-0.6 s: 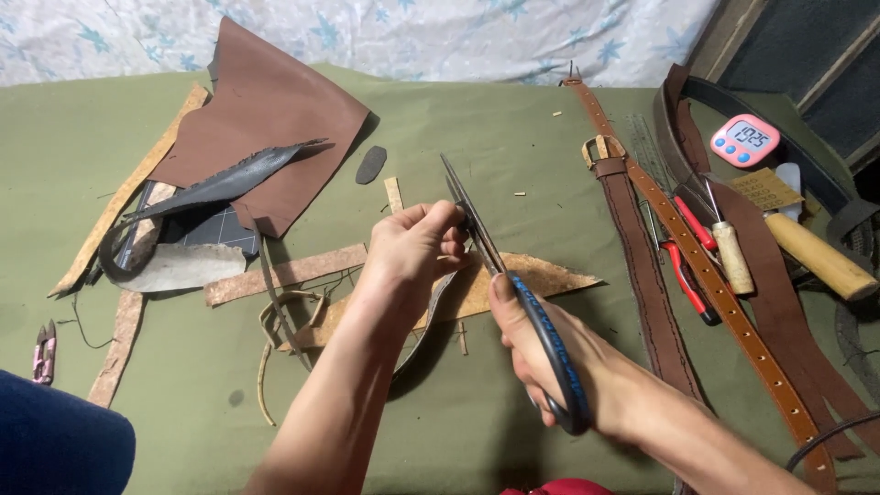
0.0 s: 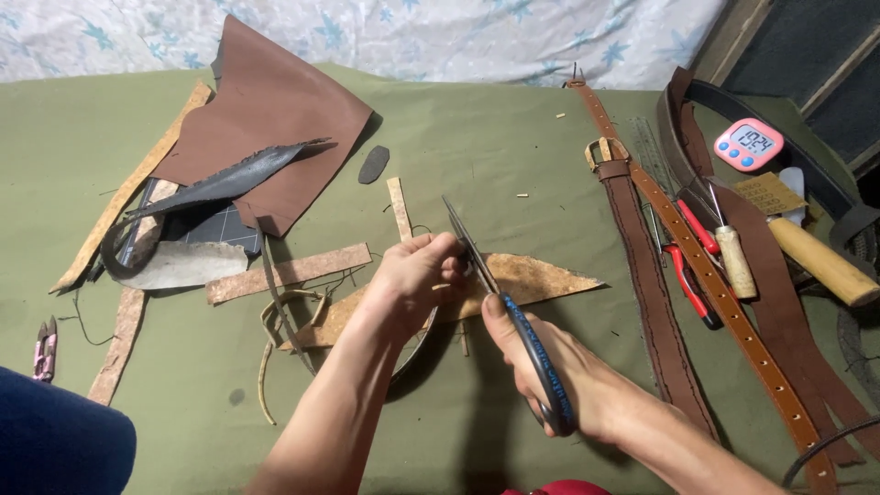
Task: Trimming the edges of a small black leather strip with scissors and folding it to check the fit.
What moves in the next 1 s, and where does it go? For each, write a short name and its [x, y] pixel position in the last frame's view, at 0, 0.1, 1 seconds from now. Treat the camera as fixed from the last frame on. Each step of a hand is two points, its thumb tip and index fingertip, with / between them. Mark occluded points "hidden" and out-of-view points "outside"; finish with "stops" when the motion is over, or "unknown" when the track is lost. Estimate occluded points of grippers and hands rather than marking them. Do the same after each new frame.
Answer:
large black-handled scissors: [512, 313] [508, 318] [504, 293]
small black leather strip: [463, 260] [460, 262] [452, 233]
left hand: [462, 242]/[450, 254] [461, 247]/[447, 258] [451, 230]/[441, 204]
right hand: [484, 295]/[521, 368] [480, 299]/[533, 384] [525, 268]/[494, 350]

